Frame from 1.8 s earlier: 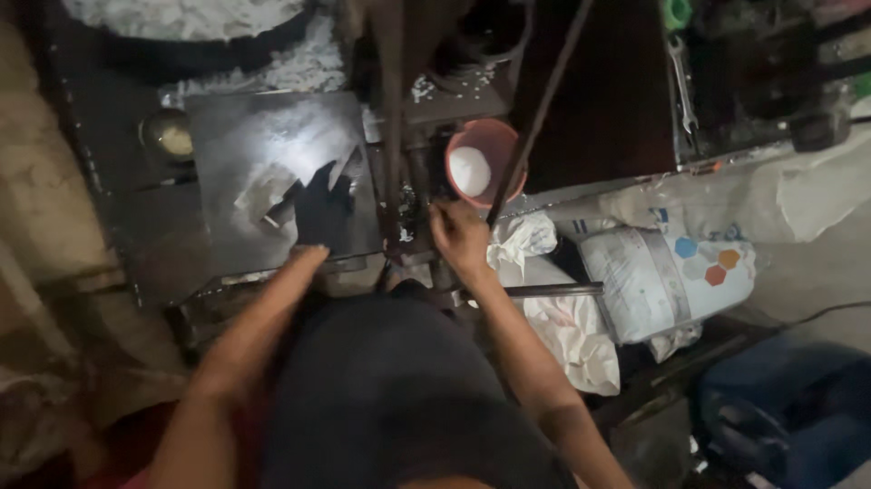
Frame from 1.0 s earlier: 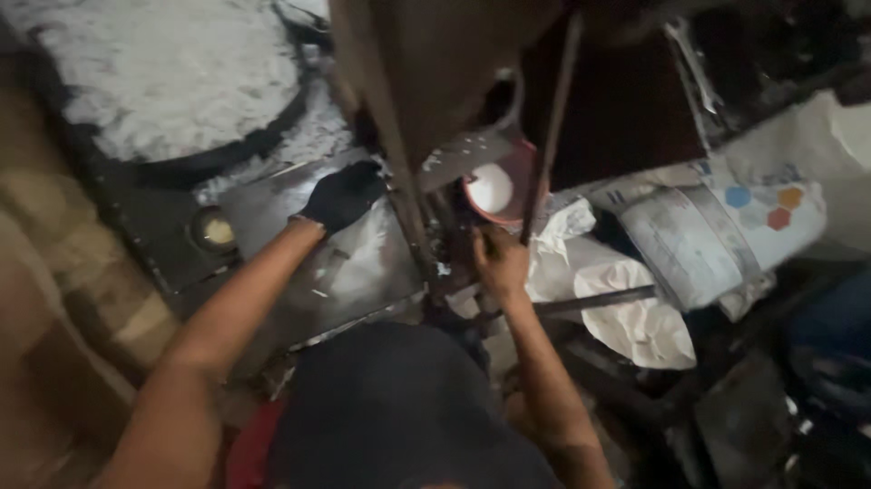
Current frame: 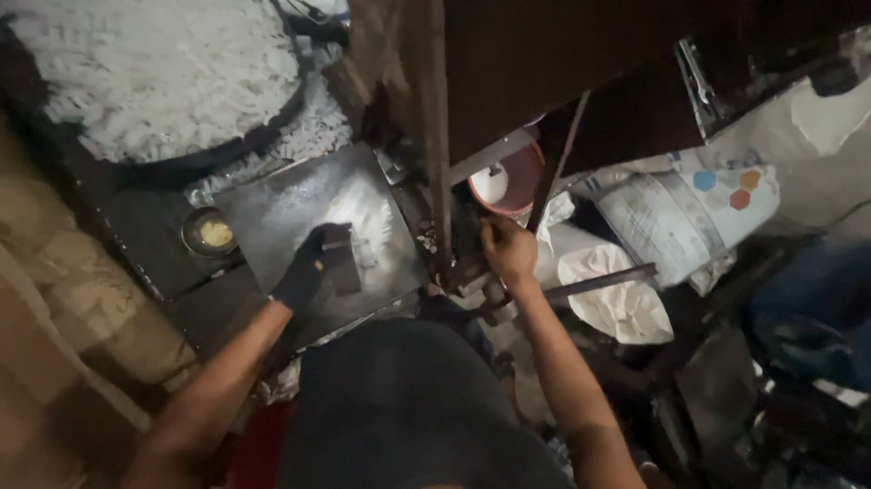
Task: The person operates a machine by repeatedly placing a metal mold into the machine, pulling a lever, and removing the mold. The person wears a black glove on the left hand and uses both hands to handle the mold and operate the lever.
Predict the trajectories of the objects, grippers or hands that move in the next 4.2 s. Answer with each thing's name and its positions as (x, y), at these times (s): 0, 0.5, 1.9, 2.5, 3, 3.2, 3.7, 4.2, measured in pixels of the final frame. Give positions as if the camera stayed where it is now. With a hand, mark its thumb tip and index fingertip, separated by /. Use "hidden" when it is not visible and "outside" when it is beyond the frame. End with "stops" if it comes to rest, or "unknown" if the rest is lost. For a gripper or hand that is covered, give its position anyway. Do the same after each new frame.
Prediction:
metal mold block with pins: (340, 258) (363, 243) (318, 269) (327, 266) (328, 260) (328, 261) (330, 253) (308, 238)
white molded plastic piece: hidden hidden hidden hidden (340, 266) (343, 271) (342, 187) hidden
left hand: (339, 268)/(340, 228) (371, 285)/(345, 205) (313, 261)/(288, 231) (316, 239)/(301, 224) (321, 237)/(304, 222) (318, 235)/(301, 222) (311, 249)/(310, 230) (310, 278)/(280, 234)
right hand: (484, 224)/(488, 220) (484, 225)/(488, 223) (484, 231)/(486, 226) (358, 281)/(357, 281) (345, 272)/(342, 277) (356, 275)/(353, 284) (358, 204)/(353, 207) (203, 37)/(200, 34)

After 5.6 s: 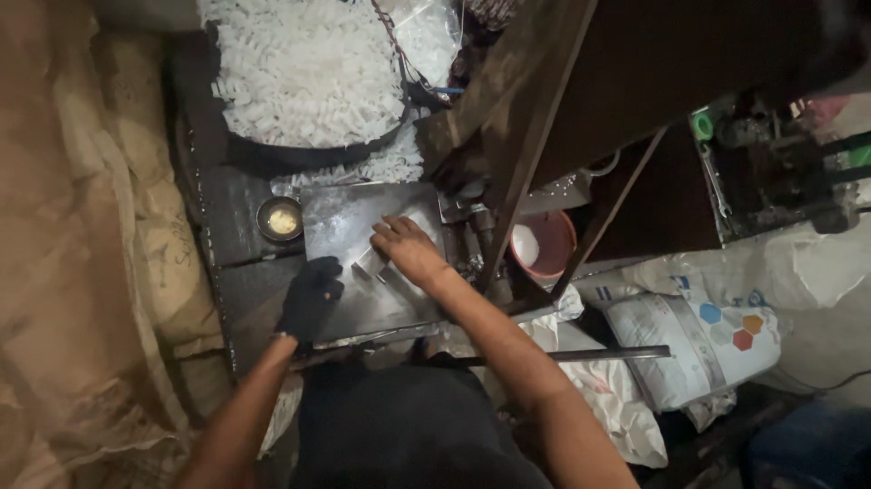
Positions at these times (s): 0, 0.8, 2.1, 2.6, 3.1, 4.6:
metal mold block with pins: (374, 264) (387, 264) (387, 264) (387, 264) (389, 253) hidden
flat metal mold plate: hidden hidden hidden (434, 281) (411, 271) hidden
left hand: (337, 288)/(336, 264) (343, 260)/(345, 243) (452, 236)/(446, 227) (396, 312)/(391, 299) (361, 256)/(365, 236) (471, 219)/(455, 202)
right hand: (388, 251)/(376, 241) (434, 339)/(435, 330) (532, 283)/(534, 296) (432, 303)/(451, 270) (403, 278)/(426, 249) (519, 289)/(520, 291)

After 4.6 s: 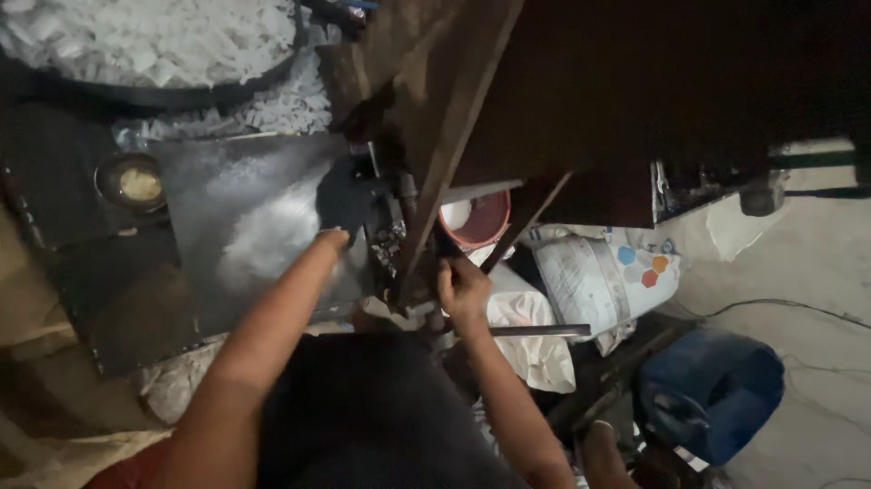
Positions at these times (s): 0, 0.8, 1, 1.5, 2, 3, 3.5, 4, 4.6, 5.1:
metal clamp crossbar handle: (493, 331) (470, 355) (424, 349) (434, 327) (460, 340) stops
dark machine control lever: hidden hidden hidden hidden hidden (858, 191) (863, 180) (868, 168) (867, 158) outside
left hand: (389, 182)/(371, 160) (311, 289)/(309, 275) (312, 341)/(306, 327) (362, 367)/(355, 346) (333, 369)/(329, 357) (433, 250)/(433, 268) (419, 252)/(420, 262) (432, 258)/(433, 263) stops
right hand: (446, 262)/(448, 263) (508, 346)/(515, 335) (470, 321)/(475, 318) (506, 301)/(492, 293) (595, 272)/(583, 293) (785, 241)/(790, 231) outside outside outside outside

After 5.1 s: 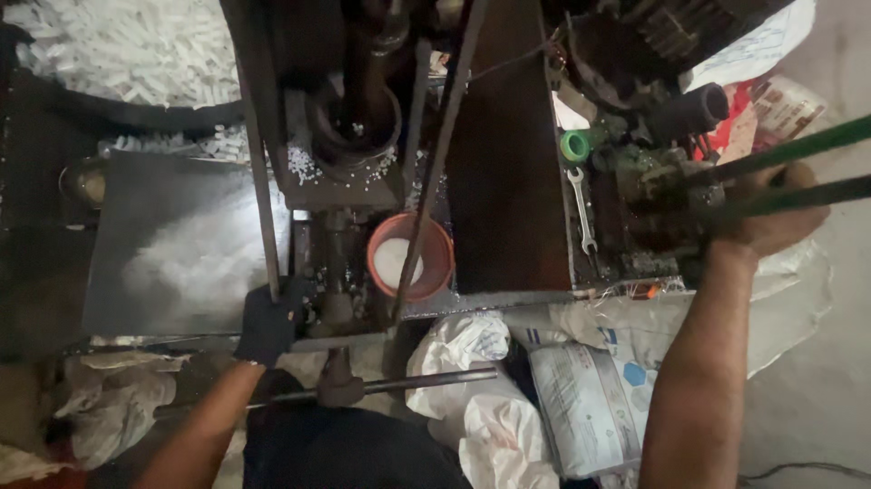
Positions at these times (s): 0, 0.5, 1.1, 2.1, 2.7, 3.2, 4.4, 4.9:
metal clamp crossbar handle: (340, 390) (340, 390) (340, 390) (351, 388) (347, 391) (349, 382) (381, 390) (381, 390)
dark machine control lever: (769, 224) (767, 256) (765, 294) (735, 234) stops
left hand: (301, 283)/(309, 294) (302, 281)/(305, 295) (284, 328)/(268, 312) (231, 416)/(228, 409) (246, 384)/(253, 378) (194, 303)/(208, 302) (268, 230)/(245, 198) (191, 277)/(160, 241)
right hand: (781, 159)/(766, 176) (743, 153)/(743, 174) (785, 271)/(770, 283) (504, 338)/(498, 352) (234, 463)/(235, 452) (186, 386)/(192, 381) (359, 218)/(359, 215) (358, 210)/(362, 200)

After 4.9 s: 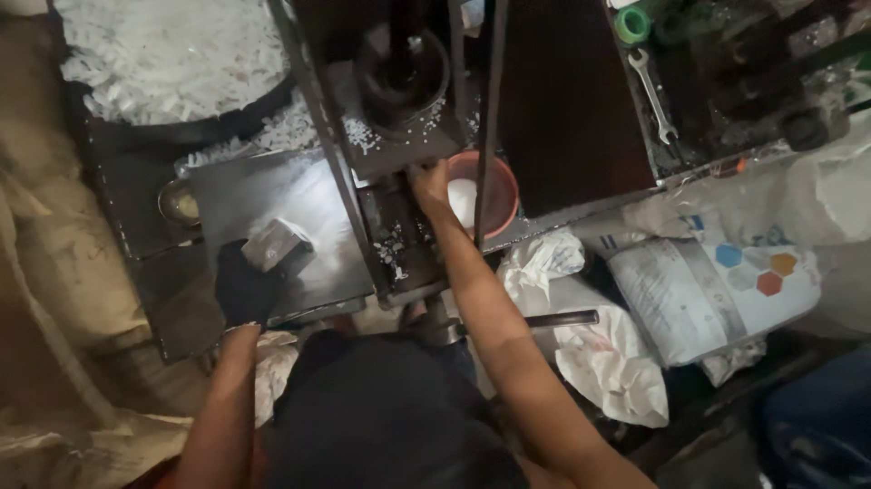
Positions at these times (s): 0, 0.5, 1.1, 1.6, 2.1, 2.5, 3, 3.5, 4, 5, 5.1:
metal mold block with pins: (276, 244) (269, 244) (271, 248) (264, 248) (265, 250) (265, 250) (265, 250) (259, 267) (285, 264) (298, 265) (274, 268)
flat metal mold plate: hidden hidden hidden (283, 265) (313, 278) (336, 216) hidden hidden hidden hidden hidden
left hand: (281, 267)/(244, 241) (274, 265)/(235, 239) (225, 275)/(234, 268) (249, 316)/(254, 308) (317, 301)/(300, 270) (342, 217)/(339, 204) (364, 186)/(360, 178) (280, 297)/(244, 237) (260, 240)/(280, 228) (290, 295)/(290, 236) (269, 299)/(261, 230)
right hand: (409, 164)/(411, 152) (442, 183)/(447, 169) (387, 252)/(390, 251) (264, 286)/(298, 229) (300, 303)/(317, 254) (418, 251)/(421, 246) (418, 251)/(423, 244) (418, 252)/(420, 238) (409, 247)/(416, 245) (398, 263)/(402, 255) (375, 275)/(378, 266)

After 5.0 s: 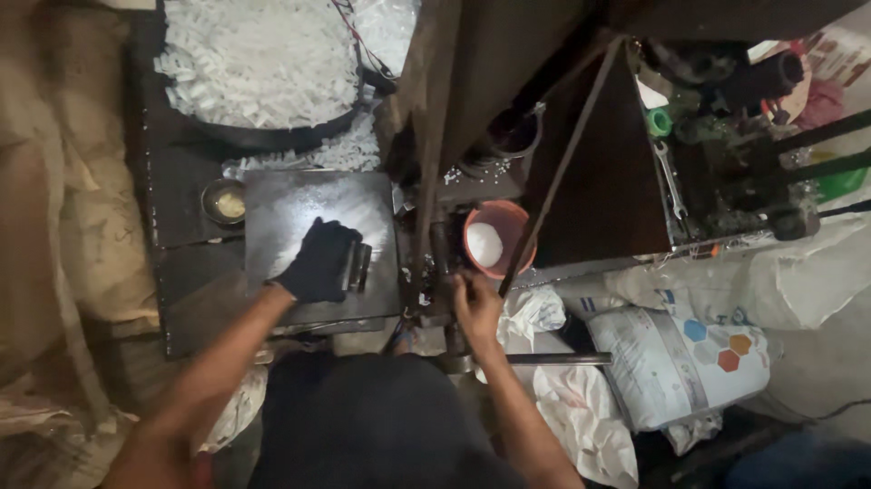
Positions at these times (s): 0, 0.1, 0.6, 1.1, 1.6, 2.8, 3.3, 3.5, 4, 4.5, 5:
metal mold block with pins: (357, 266) (337, 264) (319, 258) (320, 252) (308, 251) (292, 247) (310, 253) (310, 253) (310, 253) (310, 253) (306, 241)
white molded plastic piece: hidden hidden hidden (330, 267) (358, 256) hidden hidden hidden hidden hidden hidden
left hand: (343, 293)/(358, 238) (325, 293)/(336, 227) (312, 229)/(307, 221) (309, 226)/(306, 221) (276, 264)/(272, 242) (306, 273)/(280, 241) (326, 284)/(311, 278) (365, 289)/(362, 277) (407, 215)/(396, 208) (335, 296)/(325, 275) (295, 247)/(292, 231)
right hand: (456, 276)/(458, 270) (436, 283)/(439, 276) (328, 261)/(328, 268) (343, 274)/(342, 272) (367, 248)/(363, 253) (323, 243)/(292, 221) (343, 276)/(339, 261) (428, 275)/(431, 271) (458, 263)/(461, 260) (415, 280)/(422, 263) (330, 261)/(360, 239)

